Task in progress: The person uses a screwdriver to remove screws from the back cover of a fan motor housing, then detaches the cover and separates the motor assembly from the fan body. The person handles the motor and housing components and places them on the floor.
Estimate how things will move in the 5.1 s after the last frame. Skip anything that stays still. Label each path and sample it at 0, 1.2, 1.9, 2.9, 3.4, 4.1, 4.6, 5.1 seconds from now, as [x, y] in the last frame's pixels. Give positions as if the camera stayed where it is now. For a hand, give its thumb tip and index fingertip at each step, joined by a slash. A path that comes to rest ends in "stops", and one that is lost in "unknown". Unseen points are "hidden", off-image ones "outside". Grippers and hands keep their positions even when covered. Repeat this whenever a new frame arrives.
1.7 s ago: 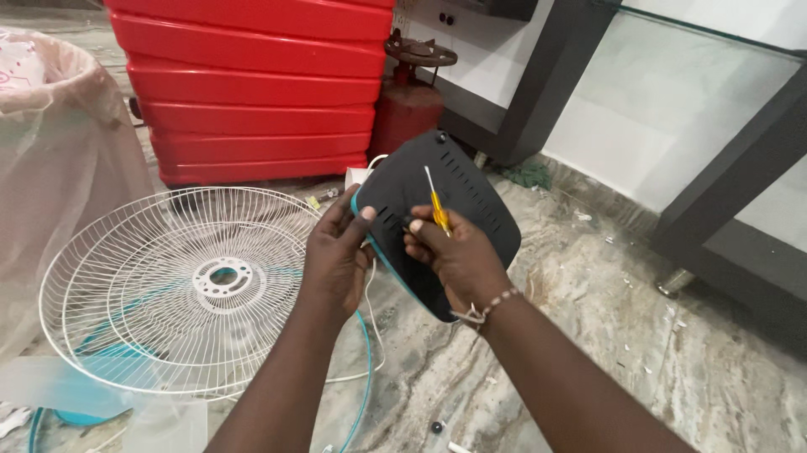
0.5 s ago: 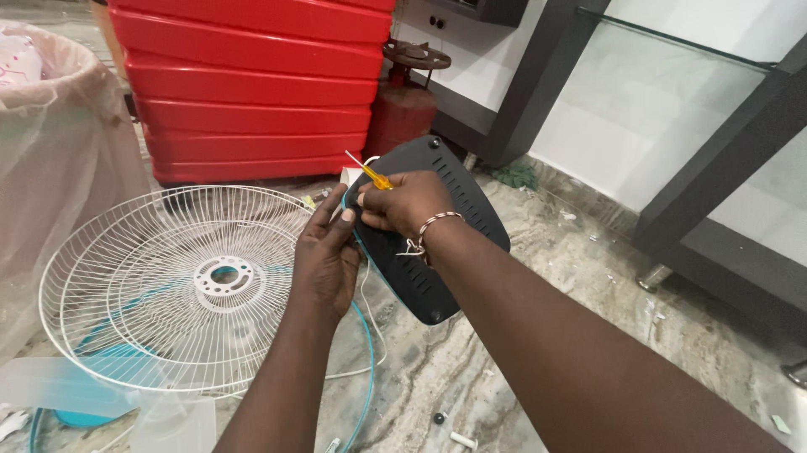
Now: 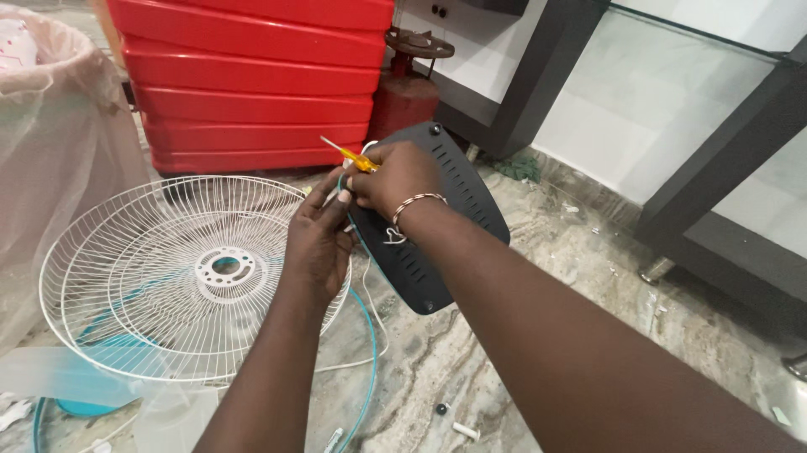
teal fan body with black base cover: [429, 219] [389, 211] [386, 210] [387, 214] [381, 217] [382, 219] [384, 216] [379, 222]
yellow-handled screwdriver: [359, 161] [339, 165] [340, 161] [323, 157] hidden hidden [312, 145] hidden
small black rubber foot with screw: [345, 182] [311, 165] [311, 162] [311, 162] hidden hidden [306, 162] hidden
left hand: [345, 194]/[344, 169] [308, 166]/[308, 149] [306, 164]/[310, 148] stops
right hand: [350, 181]/[352, 175] [346, 165]/[350, 158] [346, 156]/[352, 152] [333, 154]/[348, 158] [311, 151]/[334, 151] [302, 134]/[322, 127] [313, 133]/[335, 125] [298, 136]/[316, 121]

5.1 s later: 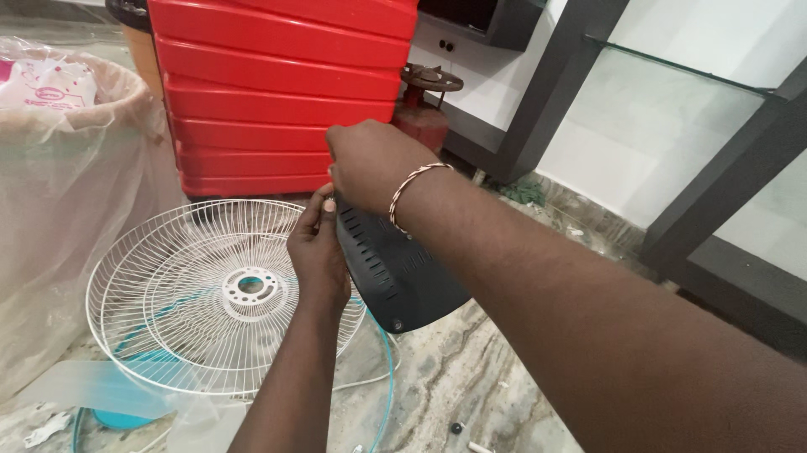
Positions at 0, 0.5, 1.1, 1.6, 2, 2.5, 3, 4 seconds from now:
left hand: [331, 200]/[334, 183] [334, 202]/[337, 187] [333, 205]/[337, 188] [335, 208]/[335, 191] [332, 205]/[337, 189] [338, 208]/[342, 192] [343, 215]/[341, 192] [342, 218]/[339, 195]
right hand: [333, 173]/[348, 159] [323, 199]/[336, 164] [337, 200]/[349, 175] [331, 198]/[341, 170] [341, 201]/[357, 166] [334, 172]/[355, 170] [334, 189]/[351, 175] [339, 186]/[358, 181]

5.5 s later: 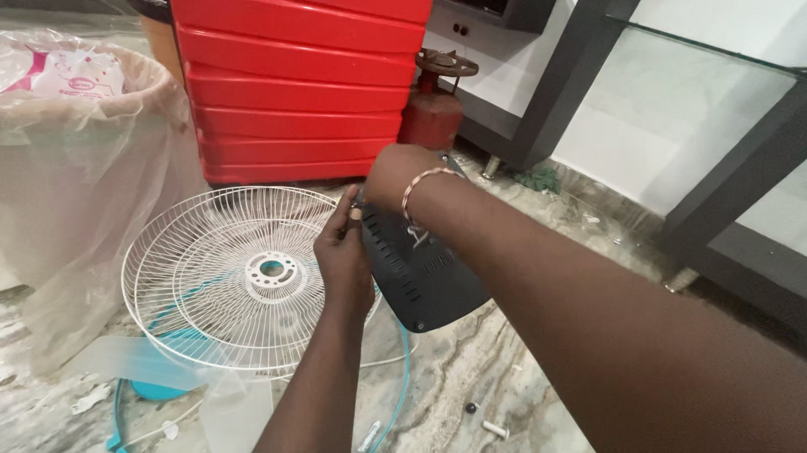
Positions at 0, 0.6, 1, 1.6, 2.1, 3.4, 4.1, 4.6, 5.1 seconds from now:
teal fan body with black base cover: [422, 247] [419, 252] [419, 247] [420, 249] [427, 254] [398, 279] [386, 316] [393, 321] [393, 323]
yellow-handled screwdriver: hidden hidden hidden [446, 221] [524, 273] [486, 333] [479, 368] [497, 339] [484, 355]
small black rubber foot with screw: [470, 408] [470, 408] [470, 408] [470, 408] [470, 408] [470, 408] [477, 376] [483, 352] [461, 382]
left hand: [359, 213]/[357, 190] [357, 214]/[356, 193] [357, 222]/[363, 206] [353, 216]/[351, 199] [355, 217]/[351, 205] [479, 269]/[466, 251] [455, 344]/[458, 318] [469, 364]/[471, 351] [448, 376]/[448, 388]
right hand: [378, 197]/[389, 193] [366, 199]/[381, 189] [354, 201]/[363, 192] [435, 230]/[445, 222] [510, 281]/[495, 267] [479, 335]/[470, 339] [469, 397]/[469, 390] [482, 352]/[474, 349] [460, 380]/[463, 369]

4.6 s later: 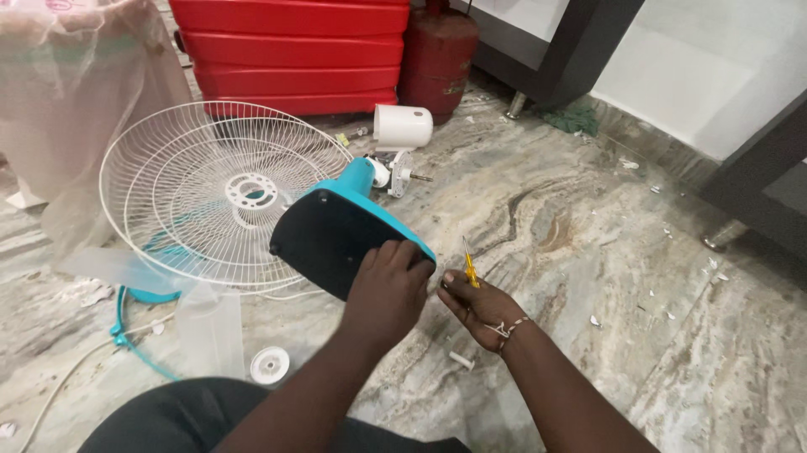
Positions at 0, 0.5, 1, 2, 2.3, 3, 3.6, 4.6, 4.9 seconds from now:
teal fan body with black base cover: [349, 237] [349, 239] [349, 239] [353, 236] [365, 220] [369, 213] [373, 224] [347, 163] [346, 156]
yellow-handled screwdriver: [470, 268] [446, 280] [450, 279] [466, 253] [479, 216] [476, 194] [473, 195] [332, 74] [314, 68]
small black rubber foot with screw: [448, 278] [413, 302] [419, 279] [446, 235] [455, 221] [449, 189] [444, 191] hidden hidden
left hand: [420, 285]/[426, 273] [408, 297]/[409, 309] [419, 279]/[417, 274] [422, 262]/[418, 250] [436, 203]/[426, 193] [434, 186]/[431, 179] [435, 196]/[425, 181] [312, 78]/[304, 88] [306, 70]/[300, 73]
right hand: [451, 279]/[447, 277] [416, 301]/[422, 292] [423, 286]/[422, 277] [451, 263]/[445, 267] [462, 221]/[452, 223] [451, 197]/[451, 192] [446, 193]/[447, 190] [338, 81]/[348, 79] [305, 73]/[320, 59]

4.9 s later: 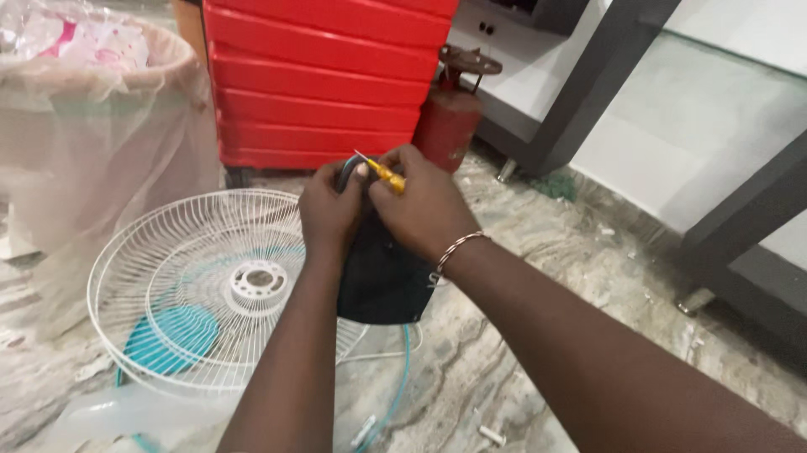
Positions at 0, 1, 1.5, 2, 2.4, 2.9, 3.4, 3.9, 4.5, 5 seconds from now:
left hand: [362, 167]/[350, 167] [357, 166]/[349, 156] [357, 169]/[346, 161] [360, 175]/[351, 163] [368, 179]/[368, 154] [371, 188]/[368, 171] [365, 190]/[366, 172] [362, 190]/[363, 173] [365, 189]/[360, 166] [370, 187]/[362, 163]
right hand: [380, 180]/[390, 166] [386, 176]/[393, 163] [388, 176]/[394, 166] [383, 179]/[390, 181] [386, 191]/[391, 187] [369, 198]/[381, 179] [375, 192]/[384, 187] [382, 189]/[388, 180] [378, 190]/[398, 198] [389, 190]/[399, 187]

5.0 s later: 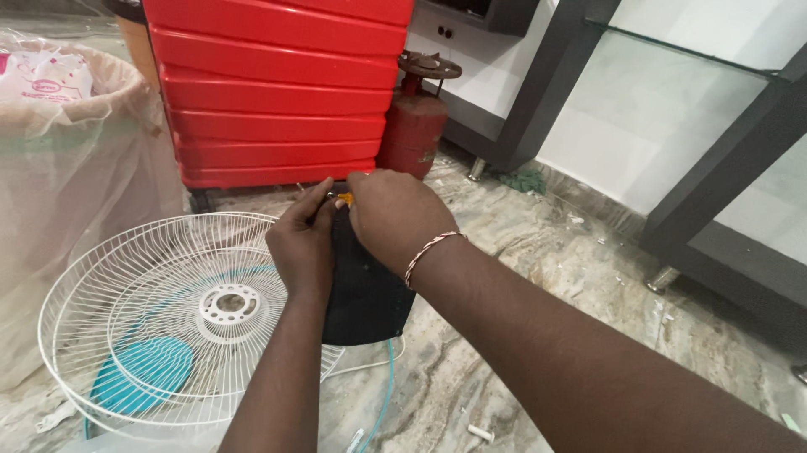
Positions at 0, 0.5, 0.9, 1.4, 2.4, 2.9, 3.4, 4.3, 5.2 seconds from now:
right hand: [356, 204]/[366, 200] [340, 207]/[367, 214] [355, 212]/[369, 207] [337, 205]/[357, 204] [368, 210]/[374, 214] [348, 215]/[368, 216] [356, 223]/[367, 213] [342, 216]/[356, 204] [360, 219]/[361, 215]

